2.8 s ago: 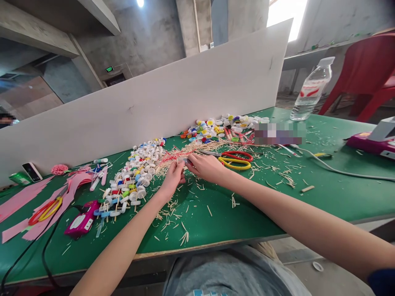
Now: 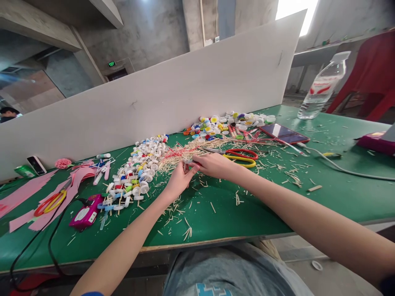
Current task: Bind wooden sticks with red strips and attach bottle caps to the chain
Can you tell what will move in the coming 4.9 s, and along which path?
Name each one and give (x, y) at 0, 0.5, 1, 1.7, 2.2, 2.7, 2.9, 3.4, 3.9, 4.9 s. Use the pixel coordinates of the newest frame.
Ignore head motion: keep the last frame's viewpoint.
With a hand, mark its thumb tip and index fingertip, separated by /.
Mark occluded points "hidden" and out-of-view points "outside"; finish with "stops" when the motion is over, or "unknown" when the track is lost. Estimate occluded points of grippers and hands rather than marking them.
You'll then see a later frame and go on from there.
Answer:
red-handled utility knife: (194, 164) (198, 166) (195, 161) (195, 163) (197, 163) (200, 148) (194, 160) (196, 162) (199, 154) (195, 162)
left hand: (198, 166)/(190, 170) (197, 168)/(187, 173) (188, 160)/(181, 169) (192, 160)/(188, 168) (193, 159)/(186, 169) unknown
right hand: (192, 166)/(197, 165) (194, 166)/(198, 164) (188, 160)/(195, 160) (190, 163)/(194, 164) (191, 164)/(197, 162) (197, 151)/(203, 150) (192, 162)/(195, 161) (191, 164)/(195, 160) (194, 155)/(201, 153) (193, 165)/(197, 161)

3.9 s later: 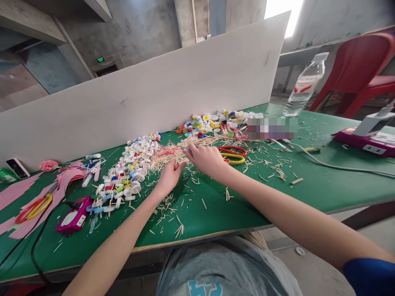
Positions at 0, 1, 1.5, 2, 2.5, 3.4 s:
red-handled utility knife: (191, 151) (187, 160) (192, 152) (187, 159) (186, 159) (194, 149)
right hand: (186, 153)/(193, 151) (185, 163)/(189, 159) (187, 152)/(194, 151) (182, 161)/(187, 161) (181, 161)/(185, 158) (189, 150)/(198, 152)

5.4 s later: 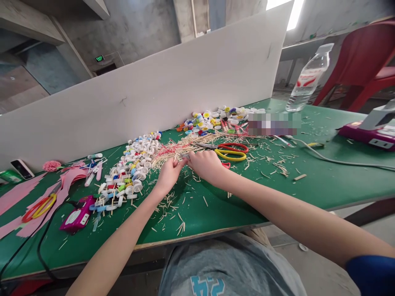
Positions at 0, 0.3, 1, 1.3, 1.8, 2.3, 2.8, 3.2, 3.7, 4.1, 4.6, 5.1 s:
red-handled utility knife: (191, 158) (190, 150) (186, 158) (189, 158) (187, 156) (187, 157) (190, 158) (198, 144) (187, 155) (187, 156) (189, 157) (190, 150)
short wooden stick: (179, 161) (178, 159) (178, 161) (179, 162) (176, 159) (177, 159) (178, 159) (176, 156) (176, 157) (177, 158) (178, 160) (173, 154)
left hand: (188, 159)/(176, 167) (183, 155)/(177, 166) (188, 160)/(178, 168) (187, 160)/(175, 169) (177, 155)/(177, 166) (184, 157)/(179, 164) (186, 157)/(177, 168) (182, 156)/(175, 166) (179, 154)/(178, 160) (184, 156)/(181, 161) (185, 157)/(179, 165) (175, 153)/(176, 162)
right hand: (187, 159)/(194, 159) (185, 153)/(193, 153) (185, 160)/(189, 158) (186, 160)/(192, 160) (181, 156)/(188, 156) (182, 158)/(186, 159) (183, 160)/(190, 160) (194, 144)/(202, 147) (181, 156)/(188, 158) (182, 157)/(187, 157) (183, 160)/(189, 156) (186, 150)/(195, 149)

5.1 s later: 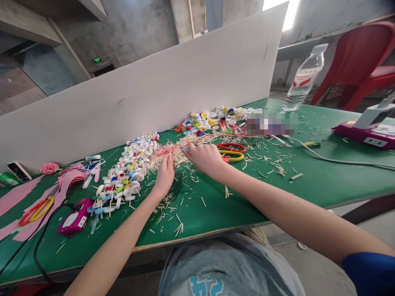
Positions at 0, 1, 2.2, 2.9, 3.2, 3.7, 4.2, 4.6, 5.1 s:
red-handled utility knife: (188, 150) (184, 157) (191, 156) (184, 158) (184, 158) (184, 158) (184, 159) (185, 159) (188, 159)
short wooden stick: (171, 155) (173, 159) (175, 163) (173, 160) (174, 158) (174, 159) (174, 159) stops
left hand: (173, 154)/(174, 163) (177, 156)/(175, 163) (184, 160)/(172, 169) (176, 157)/(175, 163) (179, 155)/(177, 162) (180, 157)/(178, 163) (179, 156)/(178, 164) (182, 159)/(179, 165) (183, 159)/(178, 168)
right hand: (184, 151)/(193, 149) (179, 159)/(185, 156) (188, 157)/(192, 158) (178, 159)/(184, 158) (178, 160)/(184, 158) (179, 160)/(184, 158) (179, 159)/(185, 161) (181, 160)/(186, 159) (182, 162)/(189, 160)

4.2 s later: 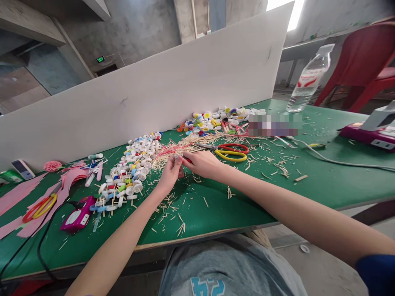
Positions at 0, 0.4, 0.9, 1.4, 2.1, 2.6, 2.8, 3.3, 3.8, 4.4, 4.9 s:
red-handled utility knife: (186, 159) (187, 159) (190, 159) (193, 148) (187, 156) (188, 158) (192, 147) (188, 157) (189, 158) (195, 154) (203, 155)
left hand: (181, 156)/(180, 163) (184, 158)/(181, 165) (185, 159)/(180, 168) (186, 158)/(181, 168) (177, 153)/(176, 165) (188, 160)/(180, 169) (187, 159)/(178, 168) (182, 157)/(179, 165) (185, 158)/(182, 165) (188, 162)/(176, 170) (179, 156)/(181, 162)
right hand: (181, 159)/(187, 161) (183, 160)/(188, 159) (184, 162)/(191, 160) (189, 148)/(198, 149) (181, 159)/(187, 157) (186, 158)/(191, 156) (188, 149)/(196, 148) (182, 159)/(189, 158) (184, 161)/(189, 160) (191, 155)/(195, 156) (192, 159)/(194, 152)

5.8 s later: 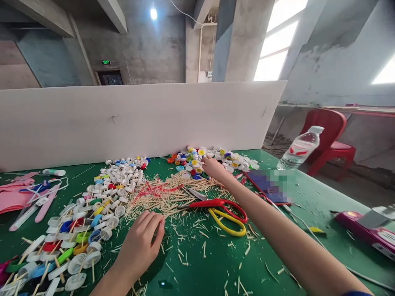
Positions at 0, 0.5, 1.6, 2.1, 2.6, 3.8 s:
red-handled utility knife: (202, 204) (202, 204) (202, 204) (197, 202) (204, 190) (209, 200)
white bottle cap: hidden (201, 159) (182, 241) stops
left hand: (162, 224)/(167, 221) (159, 205)/(163, 203) (157, 203)/(160, 207) (164, 217)/(160, 218) (161, 215)/(160, 216) (166, 208)/(168, 211)
right hand: (204, 164)/(202, 162) (200, 163)/(203, 163) (179, 254)/(179, 236) (198, 211)/(196, 199) (209, 197)/(208, 191) (208, 193)/(202, 200)

